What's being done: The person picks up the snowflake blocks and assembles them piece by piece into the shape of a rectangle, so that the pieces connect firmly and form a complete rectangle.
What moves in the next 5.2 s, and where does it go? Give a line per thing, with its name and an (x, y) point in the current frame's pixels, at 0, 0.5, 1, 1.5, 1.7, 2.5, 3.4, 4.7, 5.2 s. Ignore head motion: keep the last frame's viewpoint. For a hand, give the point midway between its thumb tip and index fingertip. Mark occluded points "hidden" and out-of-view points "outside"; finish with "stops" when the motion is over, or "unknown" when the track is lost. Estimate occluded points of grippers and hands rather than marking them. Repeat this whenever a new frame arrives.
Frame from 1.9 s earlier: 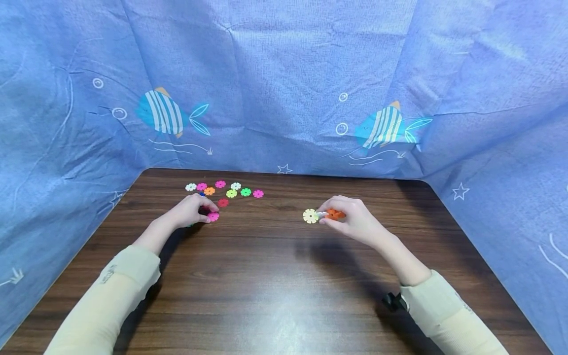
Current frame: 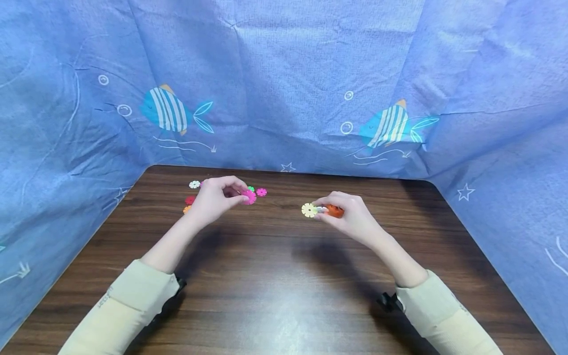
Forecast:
pink snowflake block: (249, 197) (274, 203) (288, 210) (291, 211) (292, 209) (296, 215) (306, 211) stops
left hand: (248, 196) (273, 201) (287, 210) (291, 212) (290, 209) (284, 214) (218, 210) (196, 215) (197, 218)

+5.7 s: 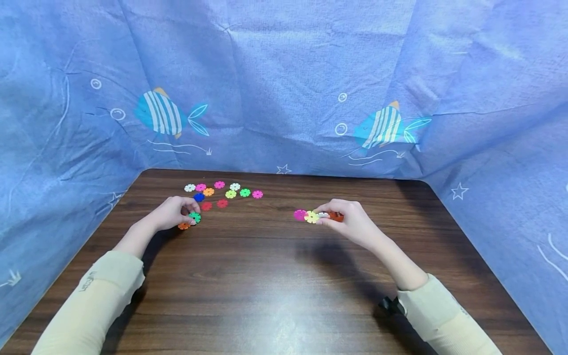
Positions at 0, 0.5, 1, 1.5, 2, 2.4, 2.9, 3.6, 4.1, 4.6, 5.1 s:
chain of linked snowflake blocks: (335, 216) (334, 215) (333, 216) (331, 215) (325, 214) (320, 216) (321, 216) (319, 219) stops
pink snowflake block: (300, 215) (299, 214) (298, 213) (295, 212) (288, 211) (286, 215) (286, 215) (286, 216) (289, 217) stops
green snowflake block: (194, 217) (203, 209) (219, 205) (243, 206) (267, 208) (274, 212) (274, 213) (276, 214) (279, 213) stops
left hand: (195, 219) (204, 209) (219, 203) (242, 203) (265, 205) (273, 208) (273, 209) (275, 210) (279, 210) (281, 210) (284, 208)
right hand: (316, 219) (316, 218) (314, 218) (312, 216) (305, 216) (303, 217) (303, 218) (302, 219) (296, 221) stops

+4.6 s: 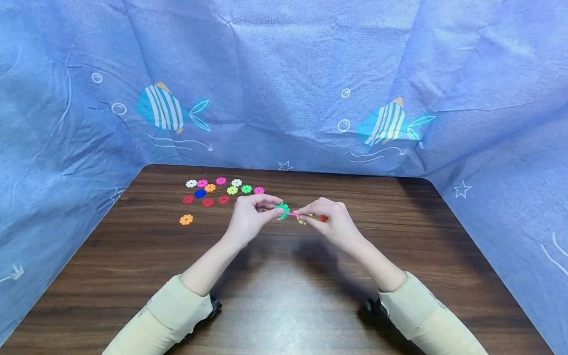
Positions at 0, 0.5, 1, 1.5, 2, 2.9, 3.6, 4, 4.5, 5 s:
chain of linked snowflake blocks: (323, 218) (324, 219) (306, 233) (300, 239) (302, 244) (314, 240) (321, 238) stops
pink snowflake block: (293, 213) (295, 213) (292, 207) (298, 213) (304, 216) (317, 212) (325, 210) stops
green snowflake block: (283, 211) (286, 210) (287, 199) (297, 202) (305, 205) (315, 203) (325, 200) stops
left hand: (283, 207) (286, 205) (285, 195) (294, 200) (301, 202) (257, 196) (198, 202) (190, 213) (189, 217) (195, 214)
right hand: (297, 218) (299, 216) (304, 208) (309, 205) (308, 207) (317, 202) (326, 200) stops

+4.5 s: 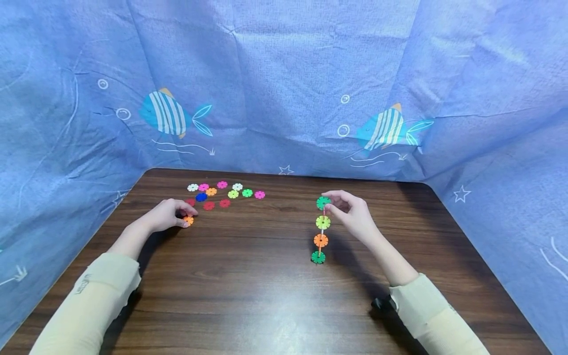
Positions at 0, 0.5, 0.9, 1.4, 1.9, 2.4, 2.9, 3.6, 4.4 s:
chain of linked snowflake blocks: (320, 241) (320, 241) (319, 238) (315, 236) (312, 236) (310, 234) (308, 235) (302, 229) (310, 234)
pink snowflake block: (324, 212) (323, 212) (321, 211) (317, 209) (314, 210) (312, 211) (308, 212) (310, 212) (313, 211)
green snowflake block: (323, 203) (322, 202) (320, 202) (316, 200) (313, 201) (310, 202) (307, 204) (307, 206) (313, 201)
orange snowflake block: (188, 220) (193, 217) (204, 207) (225, 195) (252, 186) (275, 191) (292, 202) (299, 207) (302, 205)
left hand: (191, 220) (196, 216) (207, 207) (226, 193) (250, 180) (273, 185) (290, 197) (297, 203) (294, 197)
right hand: (325, 201) (325, 201) (322, 200) (318, 199) (315, 200) (312, 201) (309, 204) (312, 208) (315, 204)

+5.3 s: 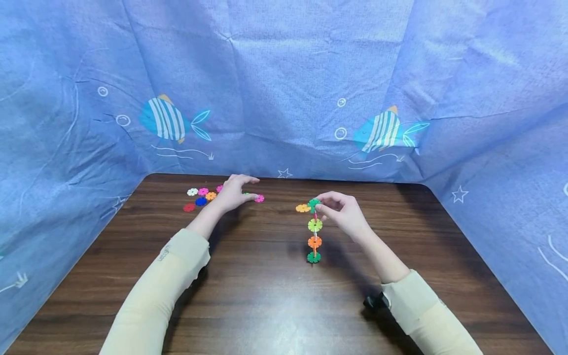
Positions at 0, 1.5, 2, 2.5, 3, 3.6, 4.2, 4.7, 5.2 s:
pink snowflake block: (259, 198) (260, 204) (257, 203) (265, 197) (273, 198) (284, 205) (290, 208) stops
left hand: (259, 188) (261, 205) (259, 203) (265, 197) (273, 197) (284, 206) (291, 208) stops

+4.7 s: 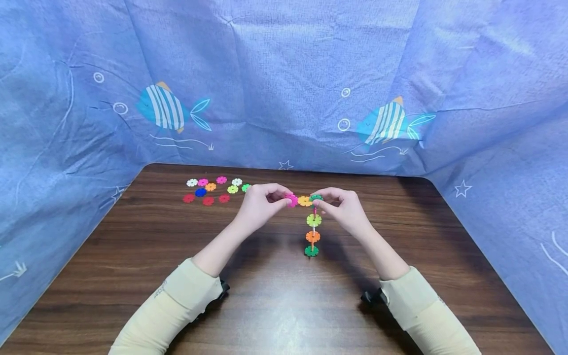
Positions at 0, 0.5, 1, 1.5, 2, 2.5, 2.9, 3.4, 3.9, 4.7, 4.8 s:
pink snowflake block: (292, 200) (293, 200) (296, 202) (297, 201) (297, 201) (301, 200) stops
left hand: (292, 198) (294, 199) (297, 200) (298, 199) (297, 199) (269, 190) (239, 187) (215, 198) (207, 205) stops

